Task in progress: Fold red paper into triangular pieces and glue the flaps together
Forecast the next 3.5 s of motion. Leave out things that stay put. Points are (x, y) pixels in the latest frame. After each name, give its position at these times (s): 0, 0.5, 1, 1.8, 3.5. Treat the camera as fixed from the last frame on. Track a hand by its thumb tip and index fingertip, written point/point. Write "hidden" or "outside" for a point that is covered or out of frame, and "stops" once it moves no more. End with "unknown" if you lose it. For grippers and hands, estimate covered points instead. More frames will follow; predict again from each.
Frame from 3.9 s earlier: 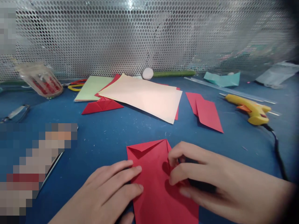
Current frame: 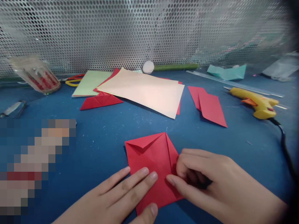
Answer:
left hand: (141, 209)/(156, 204) (138, 209)/(155, 208) (142, 204)/(154, 198) (142, 209)/(156, 200) (143, 203)/(146, 201)
right hand: (171, 172)/(189, 189) (170, 191)/(197, 192) (177, 178)/(185, 185) (175, 186)/(174, 177) (177, 196)/(175, 182)

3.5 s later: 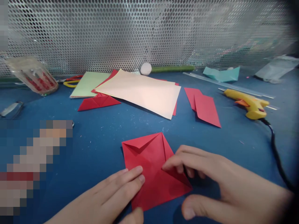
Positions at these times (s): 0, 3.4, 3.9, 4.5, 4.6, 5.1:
red paper square with folded flaps: (152, 170) (140, 162) stops
right hand: (172, 194)/(170, 181) (162, 211)/(147, 211) (162, 210)/(145, 212) (164, 209)/(143, 209) stops

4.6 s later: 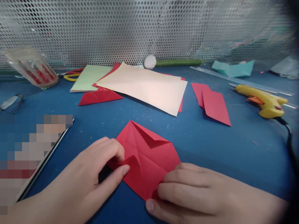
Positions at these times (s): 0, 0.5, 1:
left hand: (120, 161)/(118, 171) (120, 156)/(134, 148) (119, 158)/(135, 175)
right hand: (168, 209)/(145, 209) (167, 209)/(146, 208) (158, 219)/(148, 214)

